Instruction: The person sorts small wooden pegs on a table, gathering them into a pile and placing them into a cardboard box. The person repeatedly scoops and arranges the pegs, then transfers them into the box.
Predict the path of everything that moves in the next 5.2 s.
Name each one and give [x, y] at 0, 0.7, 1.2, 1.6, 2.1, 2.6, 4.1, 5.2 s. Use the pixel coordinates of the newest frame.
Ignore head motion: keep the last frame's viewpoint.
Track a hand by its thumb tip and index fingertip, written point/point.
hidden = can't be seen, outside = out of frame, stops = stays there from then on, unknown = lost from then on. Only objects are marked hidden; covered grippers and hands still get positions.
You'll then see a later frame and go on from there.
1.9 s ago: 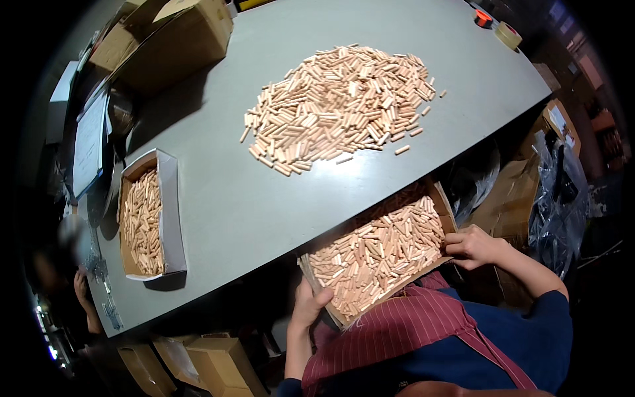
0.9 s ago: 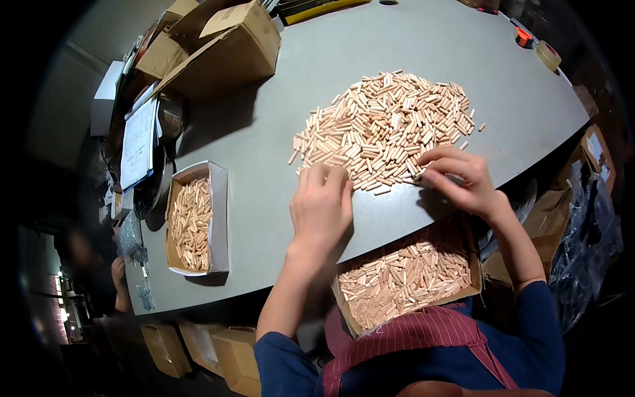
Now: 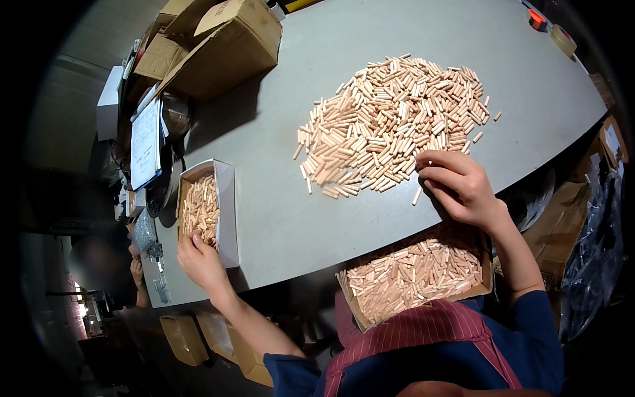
left hand: [196, 236]/[192, 234] [346, 197]/[350, 190] [206, 230]/[195, 219] [322, 194]/[286, 177] [392, 207]/[356, 159] [376, 229]/[341, 189] [384, 224]/[365, 196] [346, 209]/[344, 203]
right hand: [432, 185]/[427, 173] [434, 177]/[429, 164] [440, 169]/[434, 154] [450, 154]/[448, 129] [425, 167]/[420, 135] [406, 224]/[403, 169] [453, 190]/[447, 173] [459, 181]/[455, 163]

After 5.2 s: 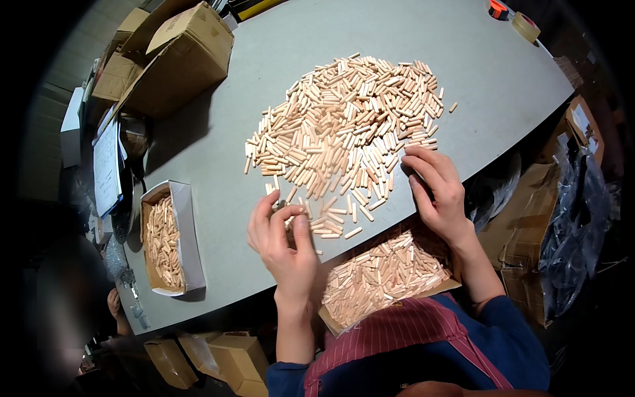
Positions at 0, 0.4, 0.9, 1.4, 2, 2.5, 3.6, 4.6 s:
pile of wooden pegs: [347, 127] [344, 130] [339, 131] [336, 133] [330, 133] [332, 128] [334, 125] [339, 124]
left hand: [300, 218]/[297, 213] [260, 240]/[257, 235] [262, 237]/[250, 220] [267, 237]/[258, 220] [267, 238]/[266, 224] [268, 238]/[260, 222] [310, 241]/[322, 209] [312, 225]/[320, 195]
right hand: [415, 178]/[409, 160] [399, 186]/[382, 163] [422, 179]/[401, 161] [406, 209]/[379, 206] [397, 229]/[367, 234] [346, 246]/[323, 226] [372, 207]/[350, 191] [383, 187]/[364, 170]

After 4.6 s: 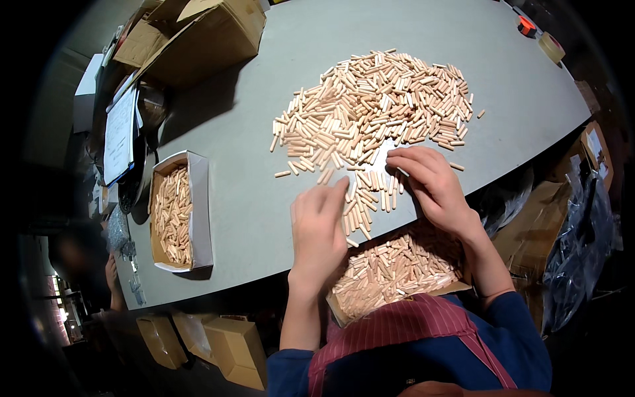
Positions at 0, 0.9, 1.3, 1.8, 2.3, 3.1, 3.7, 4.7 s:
pile of wooden pegs: [373, 113] [373, 114] [373, 112] [373, 112] [379, 110] [380, 116] [373, 114] [386, 110]
left hand: [334, 211]/[346, 181] [344, 211]/[359, 186] [327, 203]/[325, 184] [384, 243]/[358, 180] [389, 162]/[374, 116] [353, 231]/[345, 185] [343, 220]/[306, 176] [341, 168]/[341, 156]
right hand: [409, 181]/[394, 161] [408, 187]/[393, 177] [407, 181]/[399, 167] [394, 221]/[390, 171] [411, 170]/[413, 141] [412, 176]/[407, 155] [399, 187]/[387, 158] [424, 175]/[416, 159]

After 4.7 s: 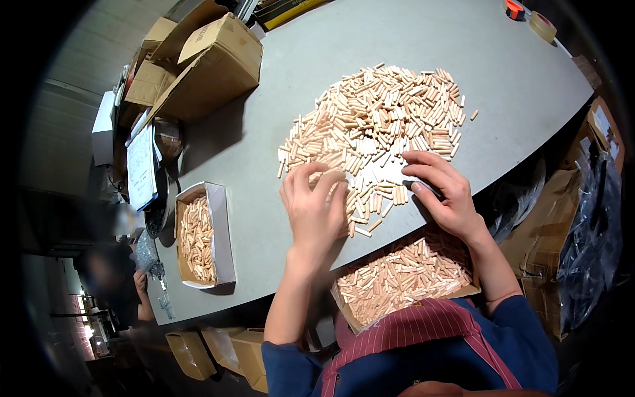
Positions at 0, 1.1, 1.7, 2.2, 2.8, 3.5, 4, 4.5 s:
single wooden peg: hidden hidden hidden [333, 233] [371, 249] [375, 250] [378, 255] [375, 261]
left hand: [342, 188]/[340, 177] [284, 236]/[277, 214] [327, 232]/[324, 228] [324, 239]/[322, 236] [357, 251]/[360, 249] [368, 250]/[365, 243] [372, 254]/[369, 253] [372, 262]/[367, 263]
right hand: [418, 186]/[409, 171] [414, 199]/[388, 183] [412, 200]/[396, 187] [411, 197]/[396, 186] [383, 255]/[379, 242] [385, 255]/[379, 239] [390, 258]/[385, 251] [396, 273]/[385, 265]

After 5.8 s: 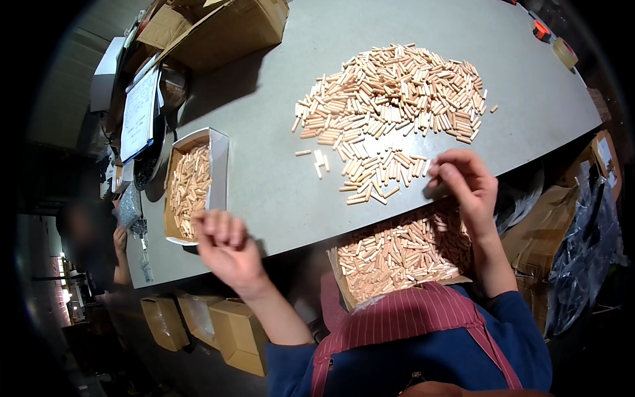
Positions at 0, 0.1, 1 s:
left hand: [192, 221]/[200, 220] [173, 225]/[180, 226] [334, 204]/[339, 195]
right hand: [445, 170]/[439, 160] [454, 160]/[448, 149] [438, 176]/[423, 159]

